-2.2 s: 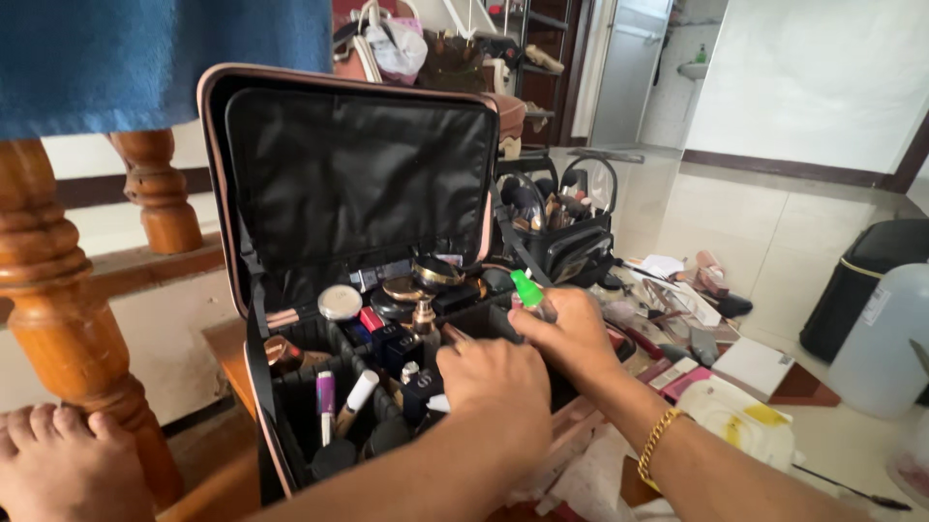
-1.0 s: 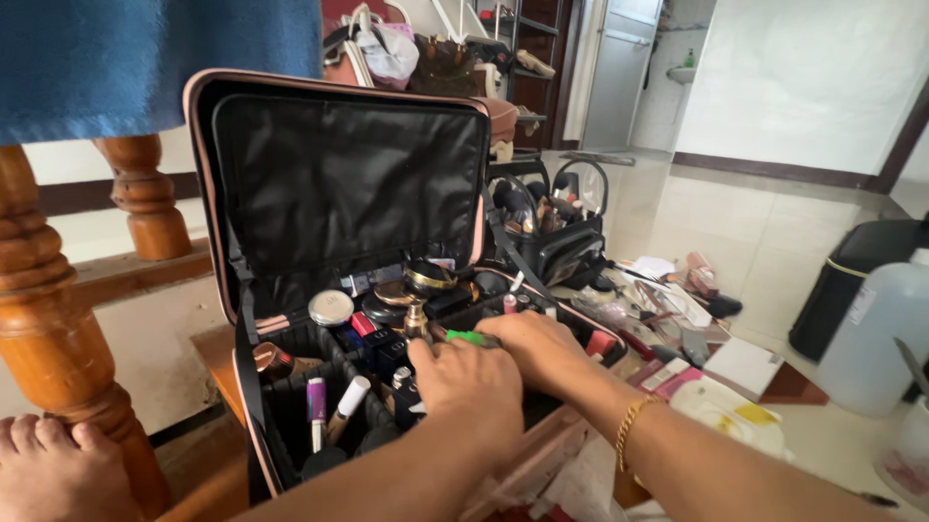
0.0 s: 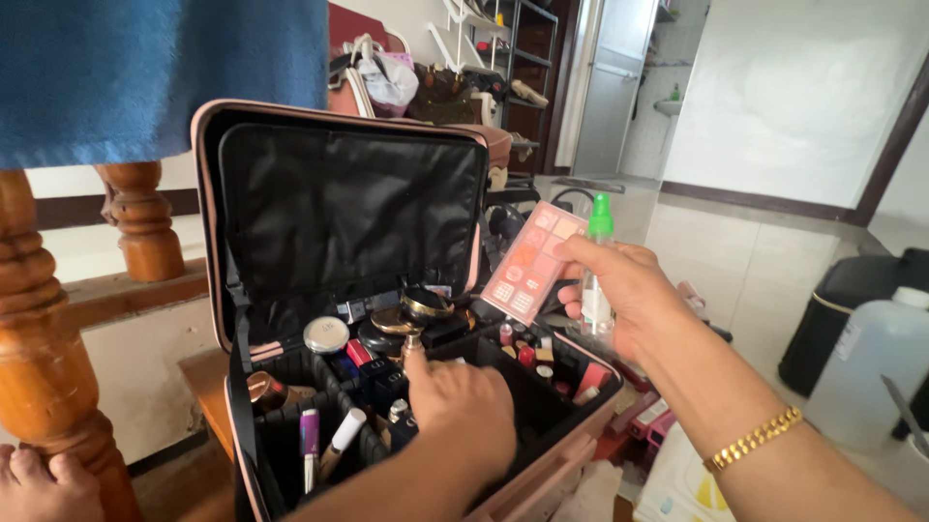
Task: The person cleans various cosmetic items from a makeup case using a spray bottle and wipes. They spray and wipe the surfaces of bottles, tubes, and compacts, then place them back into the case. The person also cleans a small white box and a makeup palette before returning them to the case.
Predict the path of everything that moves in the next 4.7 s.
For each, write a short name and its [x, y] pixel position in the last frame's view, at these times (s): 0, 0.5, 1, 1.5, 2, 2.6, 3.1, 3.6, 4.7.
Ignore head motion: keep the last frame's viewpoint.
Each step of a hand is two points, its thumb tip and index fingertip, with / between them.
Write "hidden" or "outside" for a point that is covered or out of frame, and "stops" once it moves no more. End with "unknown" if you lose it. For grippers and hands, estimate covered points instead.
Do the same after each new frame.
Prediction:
clear spray bottle with green cap: [598, 268] [596, 218] [567, 27] outside outside outside outside outside outside
pink eyeshadow palette: [534, 262] [530, 206] [483, 44] outside outside outside outside hidden outside
white wipe: [458, 401] [477, 384] outside outside outside outside outside outside outside
left hand: [491, 416]/[477, 402] [516, 349]/[502, 346] outside/[541, 1] outside outside outside outside outside outside
right hand: [565, 252]/[568, 256] [562, 191]/[564, 202] outside/[511, 41] outside outside outside outside outside outside

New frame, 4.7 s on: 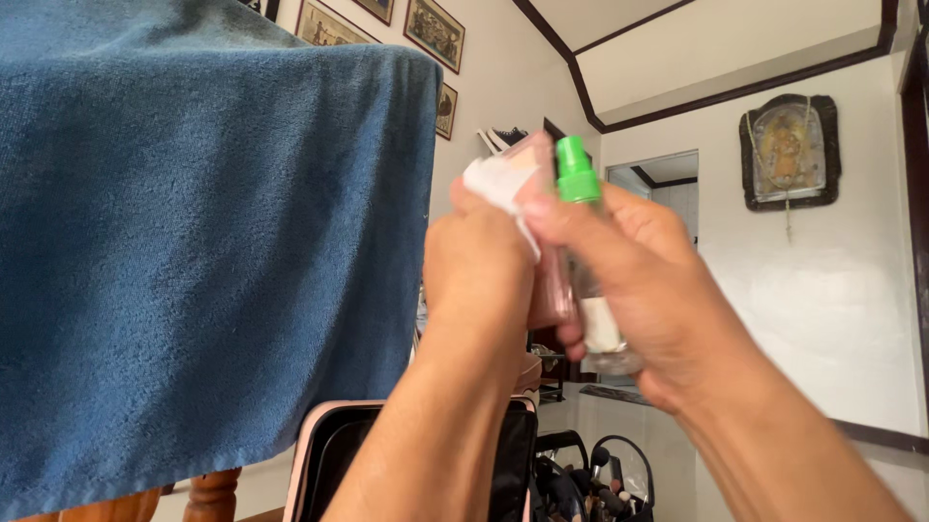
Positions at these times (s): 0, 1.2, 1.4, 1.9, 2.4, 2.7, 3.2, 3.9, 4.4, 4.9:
clear spray bottle with green cap: [594, 261] [609, 236] [600, 220] [624, 228] [576, 134] [583, 139] [594, 173] [645, 319] [585, 337] [540, 342]
pink eyeshadow palette: [541, 232] [558, 271] [561, 224] [558, 235] [504, 178] [515, 217] [567, 170] hidden hidden [506, 337]
white wipe: [501, 188] [549, 172] [524, 155] [591, 200] [551, 194] [524, 173] [560, 206] [632, 217] [546, 248] [420, 203]
left hand: [471, 178]/[525, 237] [492, 124]/[498, 177] [491, 127]/[495, 161] [536, 149]/[528, 147] [523, 141]/[492, 149] [491, 119]/[497, 149] [557, 174]/[534, 220] [600, 179]/[558, 149] [549, 238]/[524, 238] [381, 198]/[438, 228]
right hand: [553, 205]/[534, 229] [569, 181]/[546, 176] [555, 177]/[536, 182] [583, 187]/[556, 195] [543, 135]/[525, 134] [543, 112]/[529, 143] [539, 113]/[549, 150] [629, 124]/[541, 175] [560, 205]/[521, 243] [494, 246]/[472, 305]

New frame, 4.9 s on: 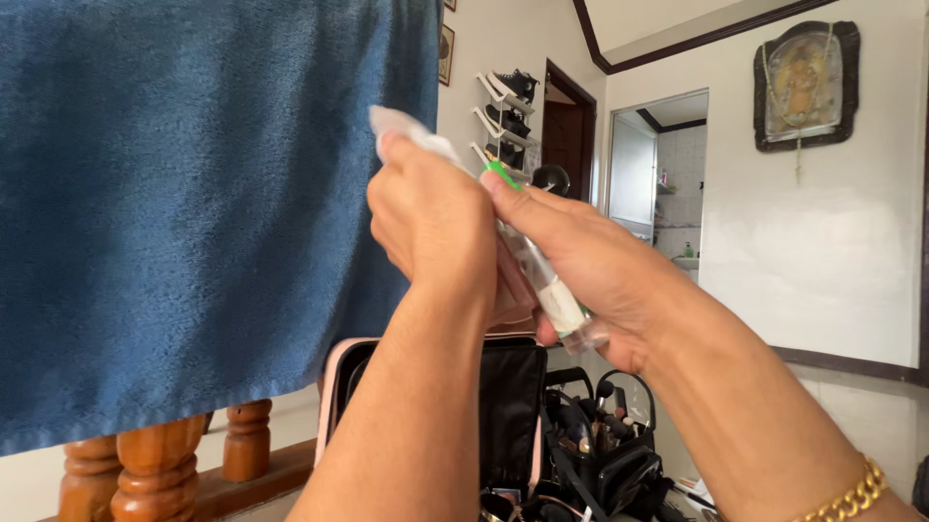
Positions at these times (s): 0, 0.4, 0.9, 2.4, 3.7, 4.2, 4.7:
clear spray bottle with green cap: [540, 268] [552, 261] [597, 255] [576, 210] [542, 384] [600, 422] [705, 425]
pink eyeshadow palette: [508, 268] [518, 276] [543, 274] [536, 172] [477, 405] hidden hidden
white wipe: [421, 138] [430, 166] [541, 195] [518, 190] [446, 401] hidden hidden
left hand: [382, 131]/[439, 165] [442, 175]/[415, 154] [524, 181]/[485, 139] [503, 165]/[485, 119] [441, 384]/[442, 360] unknown
right hand: [496, 173]/[475, 236] [510, 191]/[493, 228] [575, 168]/[550, 208] [548, 141]/[529, 174] [503, 366]/[514, 374] [570, 408]/[582, 423] [664, 404]/[677, 421]

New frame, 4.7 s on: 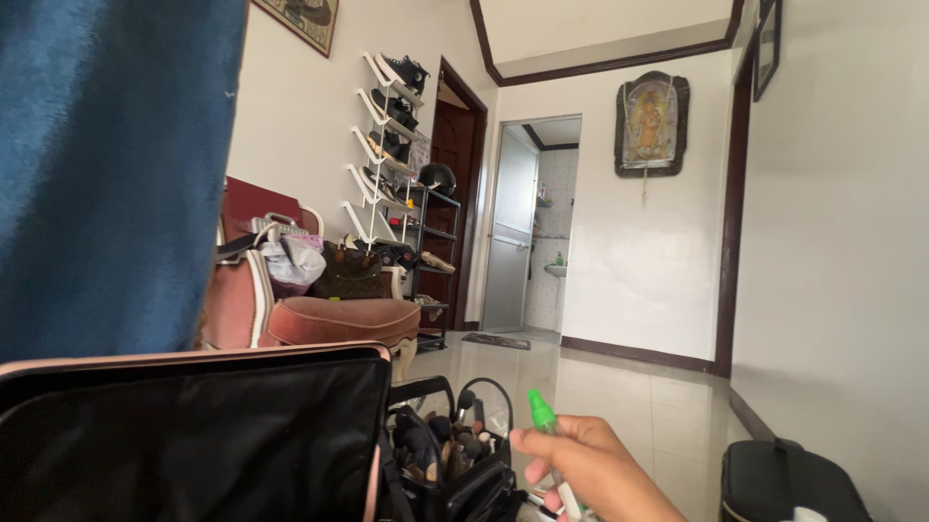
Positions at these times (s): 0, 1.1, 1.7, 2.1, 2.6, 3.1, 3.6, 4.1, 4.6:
clear spray bottle with green cap: [555, 457] [694, 462] outside outside outside [531, 378] [362, 270] [416, 173] [326, 11]
white wipe: hidden [555, 493] outside outside outside [327, 247] [164, 147] [83, 187] [22, 8]
small flat white box: hidden outside outside outside outside [467, 193] [271, 65] [221, 142] [182, 47]
right hand: [513, 434]/[527, 452] [654, 420]/[654, 444] outside outside outside [578, 221]/[399, 240] [413, 111]/[252, 134] [403, 71]/[402, 126] outside

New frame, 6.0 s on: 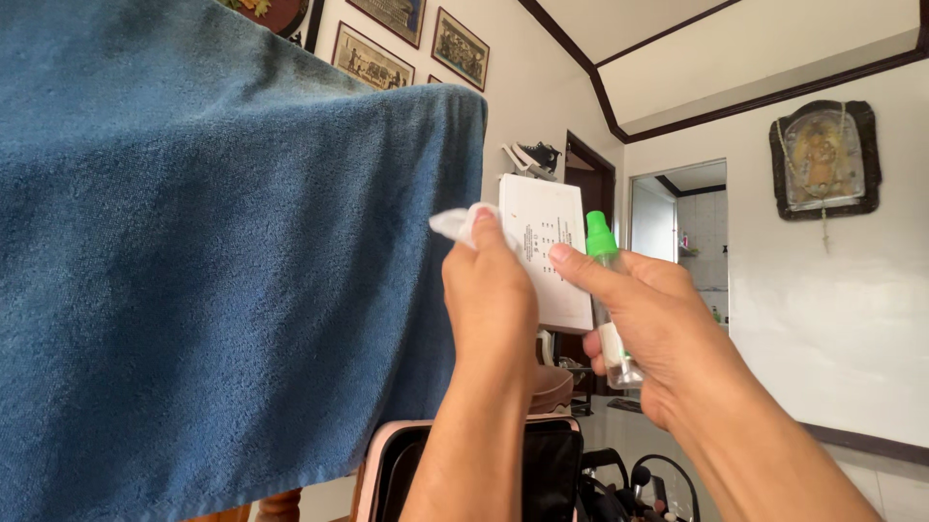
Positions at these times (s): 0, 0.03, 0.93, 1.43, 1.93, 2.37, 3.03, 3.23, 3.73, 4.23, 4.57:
clear spray bottle with green cap: [611, 300] [612, 298] [618, 267] [617, 256] [606, 266] [617, 252] [608, 256] [605, 252] [592, 260] [589, 270] [565, 300]
white wipe: [464, 225] [464, 219] [480, 194] [449, 218] [504, 196] [515, 195] [486, 171] [492, 189] [503, 178] [463, 179] [414, 196]
small flat white box: [546, 255] [547, 253] [548, 242] [542, 233] [541, 277] [548, 268] [542, 275] [543, 267] [550, 254] [529, 270] [503, 266]
left hand: [484, 214]/[517, 234] [479, 216]/[504, 232] [508, 206]/[514, 231] [418, 184]/[470, 201] [525, 182]/[489, 167] [521, 200]/[511, 168] [493, 176]/[497, 160] [506, 195]/[497, 176] [526, 166]/[494, 144] [488, 156]/[498, 164] [423, 156]/[459, 177]
right hand: [559, 250]/[567, 287] [561, 249]/[569, 277] [556, 245]/[565, 233] [553, 235]/[557, 233] [543, 261]/[547, 243] [557, 245]/[554, 226] [540, 250]/[547, 230] [535, 257]/[547, 222] [531, 255]/[531, 245] [526, 250]/[519, 252] [500, 256]/[499, 261]

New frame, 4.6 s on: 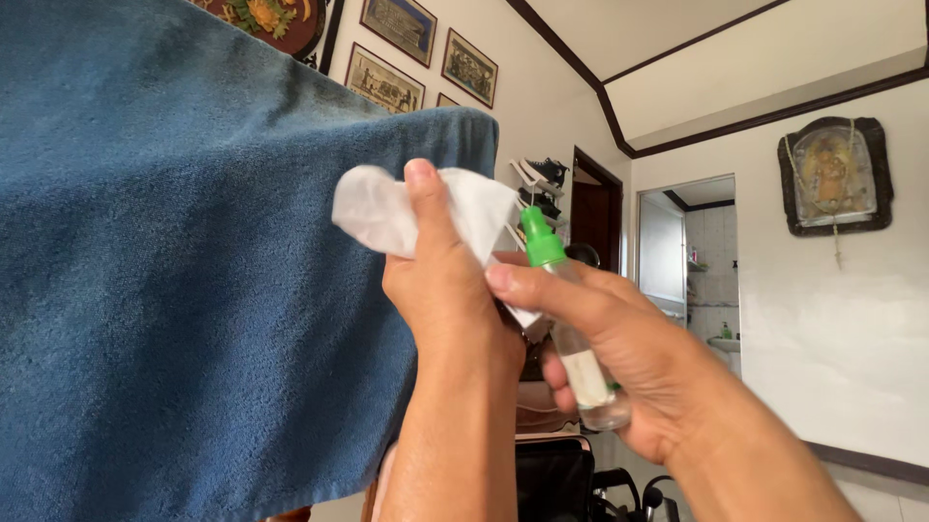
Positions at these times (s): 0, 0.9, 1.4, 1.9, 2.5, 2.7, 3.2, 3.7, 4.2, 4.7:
clear spray bottle with green cap: [570, 319] [606, 315] [624, 313] [606, 325] [636, 295] [657, 304] [621, 273] [615, 268] [638, 286] [651, 298]
white wipe: [421, 212] [508, 213] [504, 225] [498, 220] [502, 202] [467, 187] [533, 193] [537, 202] [551, 265] [452, 189]
small flat white box: [508, 283] [539, 268] [537, 265] [532, 266] [561, 269] [575, 270] [566, 218] [551, 247] [561, 298] [550, 291]
left hand: [430, 173]/[466, 193] [504, 235]/[496, 237] [511, 244]/[499, 246] [506, 234]/[499, 256] [519, 209]/[514, 227] [465, 190]/[469, 244] [544, 205]/[497, 154] [546, 215]/[532, 199] [568, 258]/[516, 210] [450, 172]/[468, 203]
right hand: [505, 275]/[504, 277] [556, 281]/[547, 292] [581, 267]/[591, 282] [567, 267]/[571, 291] [574, 269]/[572, 281] [603, 272]/[593, 288] [572, 234]/[566, 249] [566, 234]/[560, 252] [576, 290]/[564, 284] [583, 254]/[573, 260]

